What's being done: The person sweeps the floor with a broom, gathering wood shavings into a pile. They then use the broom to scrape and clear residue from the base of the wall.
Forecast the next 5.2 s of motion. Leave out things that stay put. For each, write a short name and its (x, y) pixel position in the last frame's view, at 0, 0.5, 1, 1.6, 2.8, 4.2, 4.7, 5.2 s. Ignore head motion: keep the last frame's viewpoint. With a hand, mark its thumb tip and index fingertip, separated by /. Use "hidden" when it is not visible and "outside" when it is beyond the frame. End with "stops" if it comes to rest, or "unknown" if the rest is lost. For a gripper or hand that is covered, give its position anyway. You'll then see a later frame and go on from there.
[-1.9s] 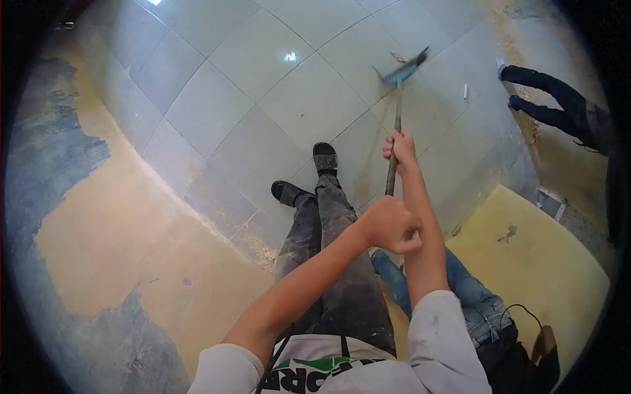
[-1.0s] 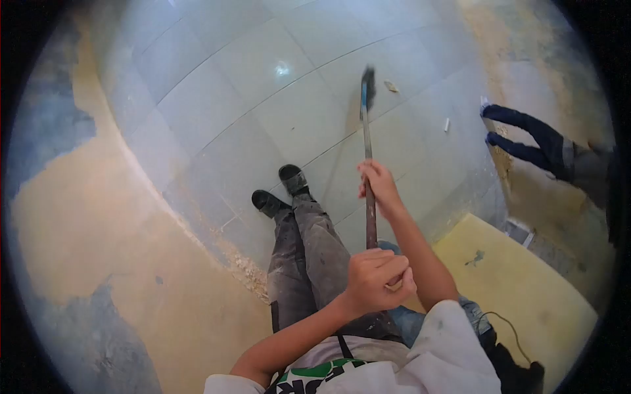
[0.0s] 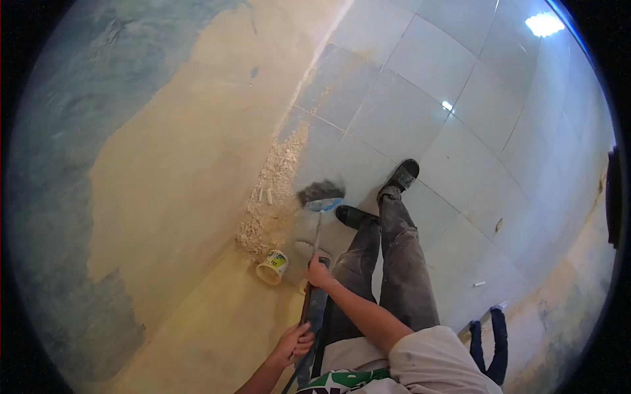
broom with blue head and dark bristles: (317, 238) (413, 108) (300, 173) (353, 124) (277, 210) (261, 226) (290, 162) (250, 239)
left hand: (308, 323)/(309, 325) (383, 193)/(386, 199) (295, 237)/(300, 233) (323, 254)/(339, 242) (260, 314)/(273, 306) (245, 307)/(253, 309) (271, 250)/(275, 230) (244, 303)/(250, 301)
right hand: (309, 269)/(320, 248) (393, 142)/(413, 122) (296, 210)/(306, 188) (341, 193)/(365, 159) (280, 258)/(289, 232) (269, 260)/(278, 231) (305, 178)/(306, 181) (255, 259)/(265, 252)

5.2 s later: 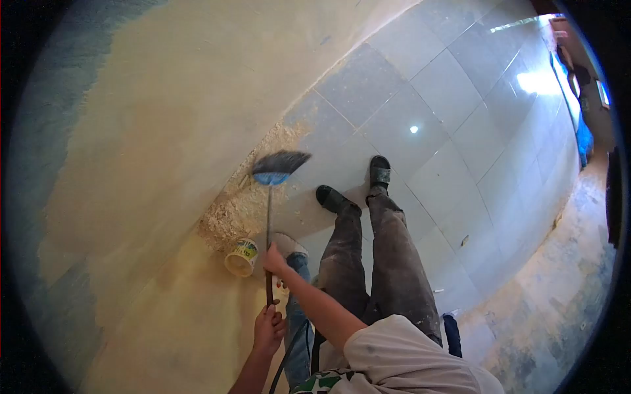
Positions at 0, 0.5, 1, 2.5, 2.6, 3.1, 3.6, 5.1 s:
broom with blue head and dark bristles: (269, 225) (318, 201) (462, 128) (413, 148) (446, 133) (458, 144) (313, 188) (440, 142)
left hand: (274, 305)/(280, 302) (300, 299)/(312, 295) (441, 239)/(439, 217) (348, 237)/(344, 233) (349, 233)/(345, 229) (345, 236)/(342, 232) (313, 235)/(314, 230) (337, 213)/(336, 212)
right hand: (263, 249)/(273, 241) (340, 241)/(337, 231) (467, 151)/(461, 149) (447, 168)/(440, 159) (480, 165)/(475, 156) (466, 156)/(465, 161) (335, 202)/(334, 201) (451, 165)/(450, 163)

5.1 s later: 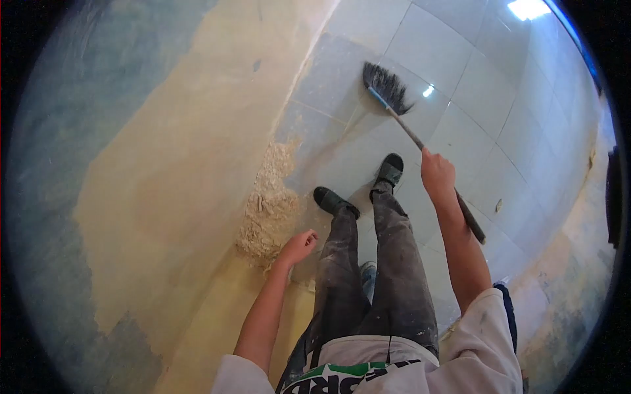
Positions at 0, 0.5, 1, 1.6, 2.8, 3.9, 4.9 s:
broom with blue head and dark bristles: (410, 134) (279, 186) (262, 227) (268, 235) (268, 246) (296, 192) (252, 269)
left hand: (314, 240)/(315, 237) (275, 262)/(278, 260) (265, 229)/(276, 226) (301, 245)/(307, 247) (283, 280)/(289, 283) (287, 252)/(295, 254) (245, 336)/(248, 342)
right hand: (428, 160)/(428, 155) (293, 205)/(293, 203) (274, 245)/(274, 240) (309, 267)/(303, 255) (285, 260)/(287, 250) (298, 213)/(309, 197) (264, 307)/(252, 296)

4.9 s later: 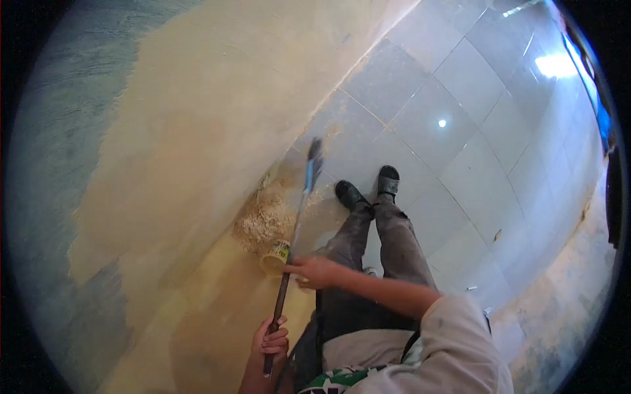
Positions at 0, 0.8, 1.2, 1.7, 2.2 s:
broom with blue head and dark bristles: (297, 231) (310, 211) (286, 250) (294, 206) (352, 209)
left hand: (271, 315)/(277, 321) (300, 286)/(310, 280) (296, 323)/(303, 317) (283, 279)/(290, 272) (302, 318)/(317, 316)
right hand: (298, 281)/(286, 266) (311, 242)/(312, 238) (289, 280)/(289, 273) (296, 232)/(297, 231) (339, 244)/(335, 233)

